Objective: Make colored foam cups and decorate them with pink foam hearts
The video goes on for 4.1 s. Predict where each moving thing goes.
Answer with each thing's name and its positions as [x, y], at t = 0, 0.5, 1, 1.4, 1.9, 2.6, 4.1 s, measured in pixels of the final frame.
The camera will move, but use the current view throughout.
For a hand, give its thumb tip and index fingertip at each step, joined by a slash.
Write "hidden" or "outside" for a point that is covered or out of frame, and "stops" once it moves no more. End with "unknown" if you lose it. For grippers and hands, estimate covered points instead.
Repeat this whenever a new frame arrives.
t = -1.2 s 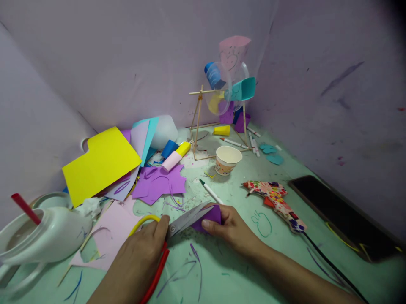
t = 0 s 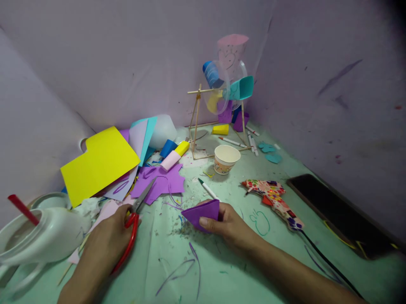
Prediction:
purple foam cup: [203, 215] [198, 223] [191, 230] [187, 237] [193, 239] [189, 241] [192, 240]
left hand: [136, 214]/[133, 208] [184, 240]/[191, 221] [180, 245]/[195, 236] [202, 247]/[198, 271] [198, 250]/[202, 268] [194, 253]/[195, 268] [194, 246]/[190, 217]
right hand: [199, 223]/[192, 212] [197, 233]/[185, 206] [199, 241]/[182, 211] [200, 255]/[177, 222] [202, 249]/[183, 227] [187, 252]/[177, 222] [192, 248]/[184, 214]

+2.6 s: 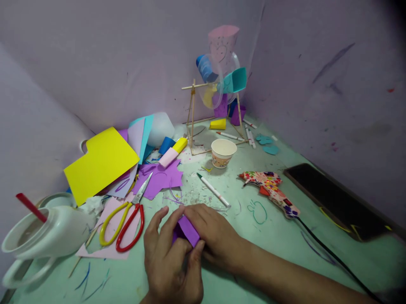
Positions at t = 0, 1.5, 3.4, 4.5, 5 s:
purple foam cup: [187, 231] [190, 229] [131, 205] [150, 207] [154, 217]
pink foam cup: [168, 158] [168, 158] [165, 160] [188, 186] [272, 215]
left hand: [192, 241]/[193, 254] [192, 235]/[187, 209] [129, 202]/[134, 193] [155, 212]/[153, 193] [158, 219]/[150, 203]
right hand: [186, 241]/[176, 214] [190, 237]/[181, 206] [157, 154]/[168, 163] [181, 198]/[181, 182] [262, 223]/[267, 203]

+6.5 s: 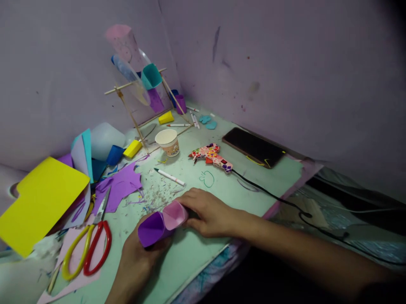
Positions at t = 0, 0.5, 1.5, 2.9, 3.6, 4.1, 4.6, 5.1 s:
purple foam cup: [152, 229] [156, 227] [117, 193] [111, 188] stops
pink foam cup: [175, 215] [176, 213] [156, 198] [133, 217] [141, 212] [145, 207] [149, 208] [153, 208]
white marker with green tip: [169, 177] [169, 177] [169, 177] [161, 174] [165, 162] [177, 187] [172, 191] [171, 194]
left hand: [168, 233]/[163, 217] [169, 233]/[164, 214] [99, 217]/[90, 211] [132, 217]/[143, 213] [139, 210]/[152, 208] [142, 211]/[151, 199] [153, 213]/[162, 198] [158, 214]/[165, 199]
right hand: [184, 225]/[173, 210] [186, 224]/[172, 210] [154, 207]/[154, 198] [163, 177]/[158, 174] [153, 177]/[154, 173] [163, 194]/[149, 187] [156, 202]/[147, 189] [155, 210]/[148, 195]

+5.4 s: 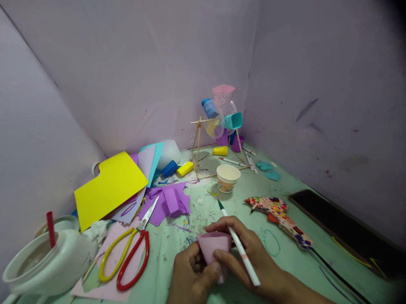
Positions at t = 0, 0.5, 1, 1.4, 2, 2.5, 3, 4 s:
pink foam cup: [214, 251] [214, 249] [212, 250] [192, 239] [201, 245] [209, 246] stops
white marker with green tip: [239, 245] [239, 244] [239, 242] [273, 221] [250, 233] [234, 243] stops
left hand: [222, 259]/[222, 247] [229, 268]/[223, 240] [223, 264]/[221, 237] [201, 247]/[203, 236] [205, 250]/[208, 243] [213, 255]/[213, 231] [211, 251]/[211, 232] [213, 255]/[213, 234]
right hand: [219, 252]/[213, 231] [217, 255]/[213, 231] [217, 251]/[213, 229] [244, 216]/[238, 208] [226, 229]/[228, 220] [212, 263]/[217, 236] [213, 264]/[216, 237] [212, 262]/[214, 239]

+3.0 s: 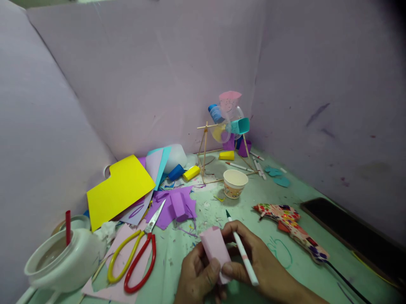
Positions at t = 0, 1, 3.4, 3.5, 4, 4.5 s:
pink foam cup: [216, 252] [215, 251] hidden [167, 217] [187, 227] [187, 229]
white marker with green tip: [242, 249] [242, 251] [356, 254] [331, 255] [299, 214] [270, 297]
patterned hot glue gun: [289, 223] [289, 223] [289, 223] [290, 218] [272, 198] [271, 200]
right hand: [221, 271]/[223, 243] [220, 269]/[222, 245] [320, 253]/[324, 237] [322, 263]/[312, 243] [292, 219]/[288, 211] [275, 280]/[251, 290]

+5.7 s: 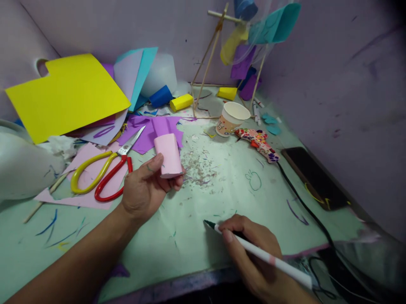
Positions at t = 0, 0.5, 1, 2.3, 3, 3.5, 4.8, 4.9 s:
white marker with green tip: [257, 252] [256, 243] [247, 222] [246, 216] [252, 213] [252, 218] [240, 221] [242, 221]
right hand: [226, 235]/[219, 238] [228, 223]/[221, 226] [220, 208]/[215, 213] [220, 204]/[215, 207] [224, 201]/[219, 204] [227, 205]/[222, 209] [217, 210]/[211, 215] [218, 212]/[213, 217]

